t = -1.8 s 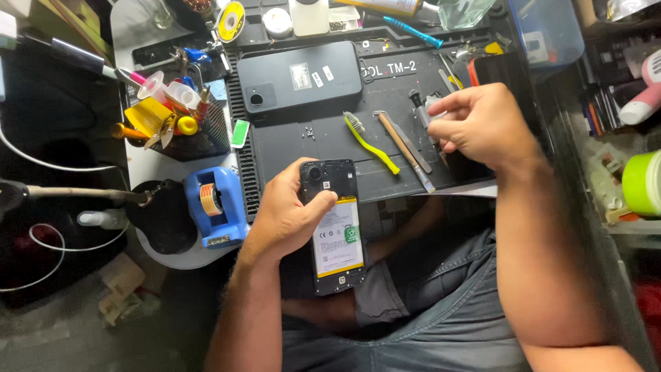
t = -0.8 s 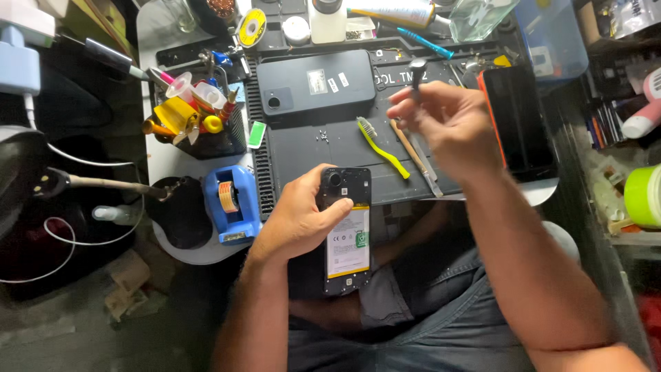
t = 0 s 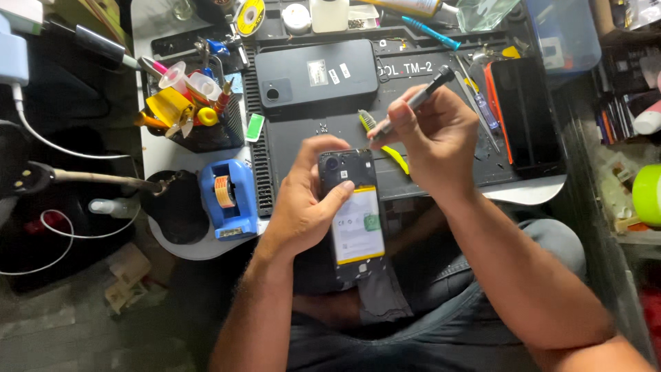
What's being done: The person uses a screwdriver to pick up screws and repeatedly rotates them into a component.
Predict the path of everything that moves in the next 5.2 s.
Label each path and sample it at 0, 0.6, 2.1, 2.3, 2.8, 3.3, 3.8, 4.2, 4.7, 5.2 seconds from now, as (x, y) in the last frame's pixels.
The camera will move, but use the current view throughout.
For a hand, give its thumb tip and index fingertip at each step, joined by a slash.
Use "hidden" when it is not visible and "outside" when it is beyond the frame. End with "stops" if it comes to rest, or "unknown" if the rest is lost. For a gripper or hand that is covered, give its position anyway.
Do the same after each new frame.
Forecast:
gray precision screwdriver with black cap: (409, 106) (411, 126) (411, 127) (404, 127) (401, 131) (406, 138) stops
left hand: (347, 191)/(345, 154) (355, 171)/(364, 169) (352, 181)/(350, 152) (347, 182)/(336, 146) (345, 181)/(334, 148) (347, 180)/(336, 151) stops
right hand: (393, 104)/(392, 107) (391, 127)/(398, 126) (389, 131)/(405, 123) (382, 133)/(394, 127) (378, 141)/(391, 131) (391, 139)/(400, 128) (392, 140)/(392, 120) (388, 134)/(401, 123) (377, 146)/(381, 132) (374, 146)/(378, 116)

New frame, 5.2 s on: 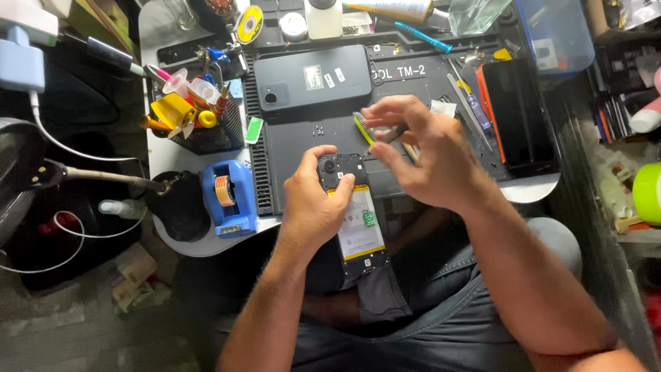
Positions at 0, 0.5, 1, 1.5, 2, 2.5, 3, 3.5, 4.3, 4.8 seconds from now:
gray precision screwdriver with black cap: (393, 135) (393, 136) (393, 136) (395, 138) (356, 106) (364, 104) (389, 125) (390, 128) (393, 133) (399, 136)
left hand: (347, 179)/(333, 154) (347, 181)/(335, 154) (349, 181)/(336, 153) (352, 180)/(336, 155) (356, 178)/(332, 152) (337, 180)/(332, 149) (334, 163)/(343, 148) (334, 163)/(340, 158) (337, 163)/(344, 161) (341, 168)/(343, 161)
right hand: (366, 145)/(369, 115) (379, 137)/(394, 131) (374, 148)/(379, 124) (381, 137)/(391, 136) (338, 106)/(349, 86) (351, 96)/(364, 78) (386, 112)/(397, 98) (381, 119)/(396, 101) (377, 131)/(392, 107) (384, 133)/(398, 107)

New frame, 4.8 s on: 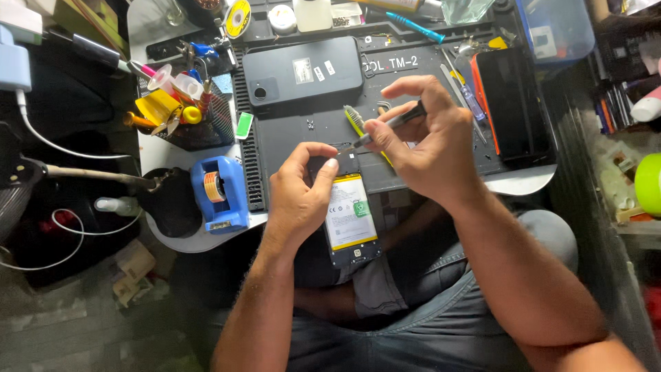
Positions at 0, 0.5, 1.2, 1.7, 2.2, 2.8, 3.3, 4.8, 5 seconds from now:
gray precision screwdriver with black cap: (384, 128) (390, 142) (386, 149) (387, 150) (387, 150) (387, 148) (384, 147) (385, 144) (388, 133)
left hand: (330, 162)/(333, 155) (340, 168)/(334, 159) (341, 167)/(332, 161) (347, 168)/(330, 166) (348, 169)/(331, 166) (348, 168)/(330, 165) (346, 167)/(329, 164) (324, 174)/(308, 142) (327, 175)/(309, 151)
right hand: (369, 125)/(383, 98) (374, 142)/(382, 120) (364, 157)/(385, 145) (363, 147)/(392, 141) (372, 156)/(375, 146) (366, 149)/(391, 143) (370, 155)/(370, 135) (372, 154)/(386, 140) (370, 139)/(381, 122)

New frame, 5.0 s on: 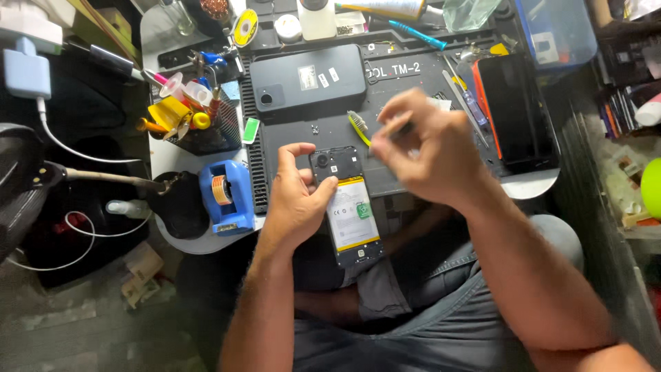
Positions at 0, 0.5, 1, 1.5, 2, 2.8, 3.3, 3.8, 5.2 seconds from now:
gray precision screwdriver with black cap: (393, 137) (344, 107) (368, 126) (376, 137) (381, 141) (381, 142) (378, 135) (370, 139) (347, 131)
left hand: (332, 178)/(315, 155) (333, 180)/(338, 177) (323, 169)/(339, 162) (334, 167)/(336, 171) (338, 172)/(340, 176) (338, 173)/(340, 176) (339, 185)/(347, 153) (340, 186)/(350, 155) (337, 187)/(353, 156)
right hand: (375, 143)/(385, 127) (332, 110)/(341, 86) (354, 124)/(370, 98) (358, 141)/(376, 116) (362, 145)/(378, 118) (362, 149)/(379, 120) (357, 134)/(378, 108) (348, 138)/(364, 115) (337, 146)/(333, 104)

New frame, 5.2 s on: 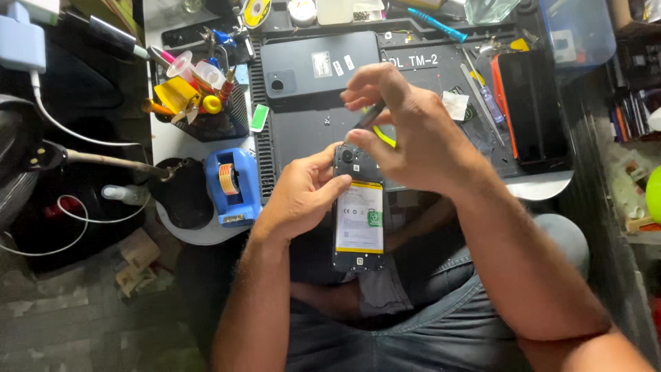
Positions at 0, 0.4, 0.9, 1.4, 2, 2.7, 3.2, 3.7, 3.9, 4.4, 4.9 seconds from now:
opened smartphone with exposed battery: (359, 209) (359, 209) (357, 207) (357, 207) (357, 208) (355, 203) (358, 194) (360, 190) (361, 191) (361, 196) (361, 197)
gray precision screwdriver with black cap: (365, 120) (364, 121) (364, 120) (361, 120) (363, 119) (360, 97) (384, 110) (392, 127) (398, 127) (395, 135) (395, 136)
left hand: (349, 179)/(366, 147) (349, 179)/(365, 153) (345, 179)/(364, 158) (344, 178)/(363, 157) (341, 180)/(363, 158) (342, 172)/(340, 135) (341, 161)/(345, 154) (340, 155)/(347, 149) (345, 156)/(348, 152) (351, 163)/(350, 160) (355, 168)/(355, 155)
right hand: (353, 135)/(353, 90) (354, 127)/(353, 105) (340, 122)/(364, 106) (344, 107)/(368, 111) (348, 126)/(364, 109) (348, 97)/(360, 74) (372, 104)/(392, 78) (381, 123)/(398, 96) (386, 125)/(408, 91) (378, 139)/(395, 103) (381, 137)/(396, 102)

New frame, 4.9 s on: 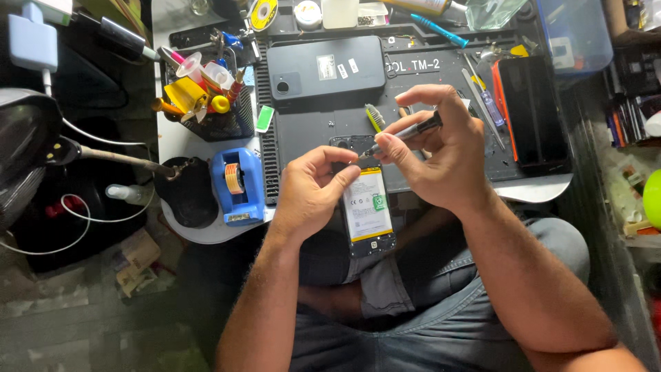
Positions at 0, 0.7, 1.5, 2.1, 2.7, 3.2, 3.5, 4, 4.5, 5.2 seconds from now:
gray precision screwdriver with black cap: (400, 136) (387, 141) (374, 145) (363, 145) (364, 140) (363, 137) (366, 139) (371, 95) (383, 97) (391, 126)
left hand: (359, 169)/(359, 156) (357, 189)/(346, 128) (355, 185)/(345, 130) (351, 186)/(333, 122) (354, 185)/(334, 132) (353, 184)/(335, 133) (353, 185)/(337, 133) (345, 168)/(338, 136) (345, 167)/(351, 154) (341, 154)/(350, 148)
right hand: (386, 138)/(401, 104) (365, 149)/(372, 106) (349, 151)/(372, 138) (338, 148)/(370, 139) (339, 146)/(366, 129) (334, 145)/(365, 128) (341, 149)/(368, 133) (356, 98)/(375, 72) (371, 99)/(388, 70) (376, 131)/(392, 101)

